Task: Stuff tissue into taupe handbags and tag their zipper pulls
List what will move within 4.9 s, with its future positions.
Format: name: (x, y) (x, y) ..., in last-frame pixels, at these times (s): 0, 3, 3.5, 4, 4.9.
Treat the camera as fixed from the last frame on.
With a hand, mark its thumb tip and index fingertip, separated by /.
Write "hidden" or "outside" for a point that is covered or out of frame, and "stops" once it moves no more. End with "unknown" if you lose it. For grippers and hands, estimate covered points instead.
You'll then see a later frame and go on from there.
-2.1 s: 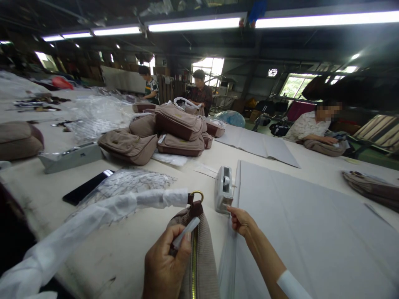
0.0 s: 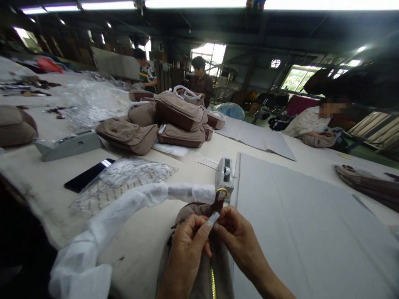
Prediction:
taupe handbag with wrapped handle: (203, 262) (185, 246) (185, 246) (185, 246) (193, 273)
small white tissue square: hidden hidden hidden (159, 213) (171, 229)
left hand: (211, 222)/(210, 234) (132, 186)/(135, 187) (143, 179)/(141, 183) (162, 212)/(159, 216) (177, 221)/(173, 222)

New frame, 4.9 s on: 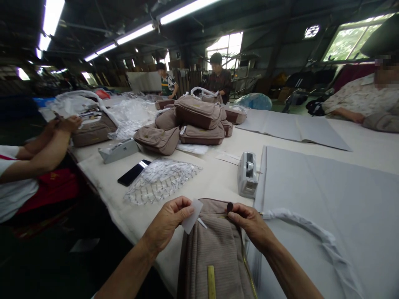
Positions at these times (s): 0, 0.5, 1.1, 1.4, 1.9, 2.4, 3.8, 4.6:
taupe handbag with wrapped handle: (213, 256) (213, 257) (211, 262) (212, 261) (212, 257) (209, 255) (188, 256) (186, 259)
small white tissue square: (192, 215) (202, 217) (209, 216) (212, 211) (217, 203) (218, 202) (184, 212) (183, 216)
left hand: (196, 208)/(194, 210) (202, 214)/(204, 216) (210, 213)/(215, 214) (219, 213)/(219, 214) (224, 208)/(218, 205) (224, 204)/(218, 203) (192, 212)/(188, 214) (184, 216)/(187, 217)
right hand: (228, 214)/(226, 215) (222, 214)/(216, 212) (227, 212)/(222, 195) (224, 211)/(216, 209) (220, 209)/(220, 217) (221, 212)/(223, 219) (192, 212)/(195, 220) (192, 217)/(192, 220)

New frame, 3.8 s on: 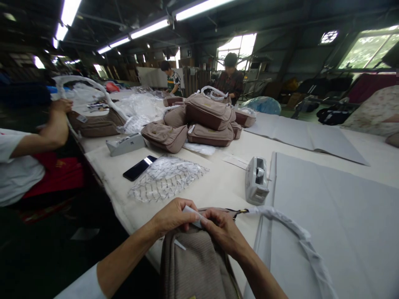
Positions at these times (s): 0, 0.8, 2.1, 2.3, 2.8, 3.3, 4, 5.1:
taupe handbag with wrapped handle: (198, 266) (196, 269) (196, 271) (196, 269) (199, 268) (196, 269) (200, 260) (202, 244)
small white tissue square: (194, 216) (191, 220) (191, 218) (191, 220) (187, 223) (190, 221) (193, 222) (193, 220)
left hand: (202, 217)/(198, 218) (193, 220)/(196, 222) (195, 222)/(196, 223) (193, 221)/(194, 225) (191, 222)/(197, 225) (189, 223)/(196, 216) (194, 223)/(193, 229) (196, 218)/(194, 225)
right hand: (202, 217)/(205, 225) (201, 221)/(201, 225) (198, 221)/(197, 224) (203, 214)/(202, 212) (196, 222)/(195, 227) (199, 224)/(201, 228) (205, 223)/(204, 221) (267, 188)/(273, 193)

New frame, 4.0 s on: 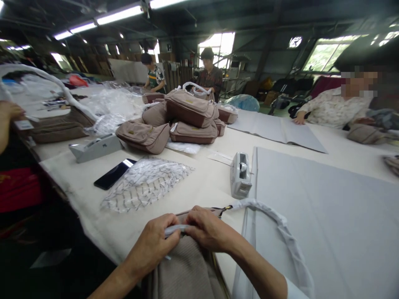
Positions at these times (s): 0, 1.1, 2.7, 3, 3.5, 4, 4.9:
taupe handbag with wrapped handle: (186, 270) (190, 251) (194, 273) (194, 279) (194, 282) (185, 293) (194, 290)
small white tissue square: (176, 229) (177, 226) (185, 229) (190, 230) (189, 235) (185, 232) hidden
left hand: (178, 230)/(177, 236) (180, 224)/(179, 231) (179, 233)/(181, 238) (182, 233)/(186, 237) (185, 234)/(186, 240) (187, 237)/(184, 239) (189, 227)/(187, 229)
right hand: (190, 227)/(189, 226) (250, 183)/(256, 187) (186, 232)/(190, 232) (188, 240)/(198, 224) (187, 237)/(202, 231) (186, 239)/(198, 228) (191, 229)/(189, 231)

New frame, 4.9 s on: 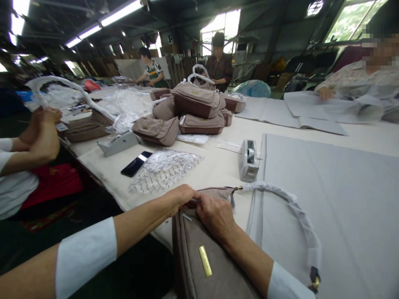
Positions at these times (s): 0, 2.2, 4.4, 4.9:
taupe handbag with wrapped handle: (209, 249) (175, 95) stops

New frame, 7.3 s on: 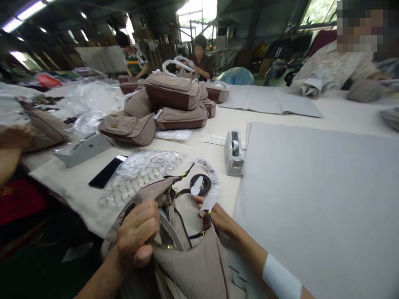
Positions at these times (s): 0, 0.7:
large grey-white tissue sheet: (318, 203) (347, 233)
right hand: (200, 207)/(194, 205) (336, 250)/(327, 241)

